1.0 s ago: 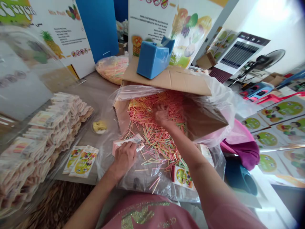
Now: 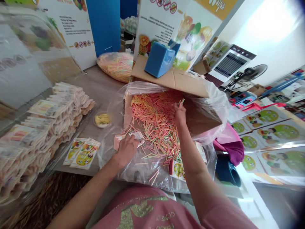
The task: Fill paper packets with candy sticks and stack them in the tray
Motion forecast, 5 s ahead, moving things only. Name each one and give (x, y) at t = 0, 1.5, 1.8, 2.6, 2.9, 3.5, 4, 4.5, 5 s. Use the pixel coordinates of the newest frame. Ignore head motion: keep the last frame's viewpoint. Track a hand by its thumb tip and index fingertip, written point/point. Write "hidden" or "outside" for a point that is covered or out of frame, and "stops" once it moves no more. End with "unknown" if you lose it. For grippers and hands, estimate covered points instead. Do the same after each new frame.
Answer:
fruit-print paper packet: (137, 138) (134, 140) (141, 137) (144, 137) (140, 136) (135, 139) (136, 139) (140, 140) (90, 153)
bunch of candy sticks: (181, 104) hidden (164, 122) (164, 124) (167, 127) (157, 132) (146, 135) hidden hidden
left hand: (133, 144)/(136, 145) (131, 142)/(130, 144) (141, 140)/(138, 141) (147, 136)/(144, 138) (142, 135)/(141, 139) (133, 141)/(132, 145) (138, 143)/(136, 142) (149, 144)/(146, 142) (121, 148)/(121, 142)

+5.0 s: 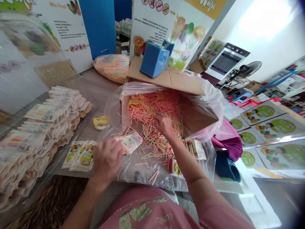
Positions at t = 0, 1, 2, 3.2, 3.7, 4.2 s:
bunch of candy sticks: hidden hidden (150, 113) (153, 107) (154, 107) (155, 115)
left hand: (120, 149)/(121, 143) (132, 150)/(135, 150) (132, 147)/(132, 150) (131, 144)/(133, 147) (130, 144)/(132, 147) (129, 145)/(131, 149)
right hand: (156, 119)/(153, 119) (151, 131)/(150, 129) (148, 117)/(145, 114) (152, 108)/(150, 107) (150, 106)/(151, 113) (145, 114)/(145, 120)

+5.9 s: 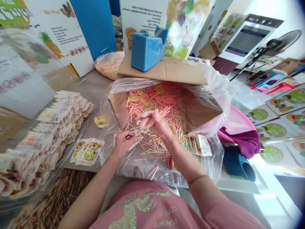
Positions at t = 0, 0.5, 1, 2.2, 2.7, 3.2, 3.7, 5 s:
fruit-print paper packet: (135, 136) (146, 131) (93, 148) (91, 152) stops
bunch of candy sticks: (155, 118) (151, 125) hidden hidden hidden hidden hidden hidden
bunch of candy sticks: hidden hidden hidden hidden (142, 100) (151, 104) (148, 111) (142, 120)
left hand: (141, 137)/(136, 138) (151, 136)/(149, 130) (95, 151)/(95, 148) (132, 146)/(135, 147) (132, 144)/(136, 143) (133, 142)/(134, 145) (130, 143)/(132, 145) unknown
right hand: (155, 109)/(138, 119) (153, 116)/(138, 123) (151, 120)/(151, 125) (137, 118)/(134, 118) (142, 102)/(141, 101) (145, 102)/(145, 106) (140, 109)/(139, 114) (142, 112)/(136, 122)

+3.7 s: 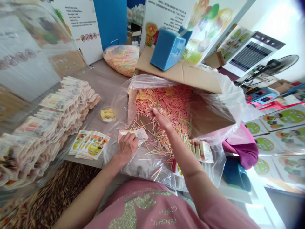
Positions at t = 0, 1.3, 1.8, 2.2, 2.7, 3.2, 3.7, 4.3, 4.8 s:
fruit-print paper packet: (140, 135) hidden (140, 136) (138, 136) (139, 136) (138, 139) (102, 144) stops
bunch of candy sticks: (158, 111) (153, 120) (160, 123) (156, 124) (147, 130) hidden hidden hidden hidden
right hand: (152, 108)/(148, 113) (155, 111)/(145, 121) (169, 109)/(151, 119) (163, 113)/(153, 121) (154, 120)/(137, 127) (139, 128)/(131, 127) (152, 108)/(149, 108) (145, 113)/(145, 109) (150, 119)/(148, 113)

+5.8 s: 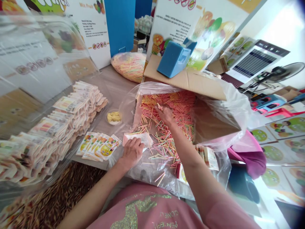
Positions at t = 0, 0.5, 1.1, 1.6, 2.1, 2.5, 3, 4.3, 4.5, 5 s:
fruit-print paper packet: (144, 139) (144, 139) (144, 139) (144, 139) (144, 139) (143, 142) (141, 143) (133, 148) (104, 150) (99, 159)
bunch of candy sticks: (159, 107) (159, 115) (147, 123) (151, 110) (161, 110) (159, 114) (155, 121) hidden hidden hidden
left hand: (140, 147)/(141, 150) (139, 145)/(140, 148) (136, 149)/(139, 152) (138, 149)/(139, 152) (137, 149)/(138, 151) (137, 146)/(136, 150) (136, 144)/(134, 148) (133, 147)/(133, 148) (111, 148)/(111, 140) (140, 149)/(144, 148)
right hand: (157, 106)/(156, 110) (154, 113)/(150, 114) (146, 124)/(144, 121) (150, 110)/(148, 108) (151, 108)/(151, 111) (156, 112)/(149, 107) (155, 117)/(146, 116) (167, 116)/(157, 117) (180, 122)/(173, 118) (186, 118)/(183, 114)

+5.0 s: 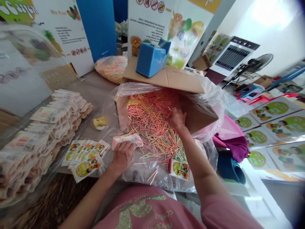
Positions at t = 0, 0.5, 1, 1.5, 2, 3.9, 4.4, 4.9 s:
bunch of candy sticks: hidden hidden hidden hidden (154, 111) (146, 121) (151, 117) (146, 121)
left hand: (130, 151)/(134, 149) (132, 144)/(133, 147) (128, 144)/(131, 147) (128, 145)/(129, 148) (126, 146)/(129, 148) (125, 147)/(125, 151) stops

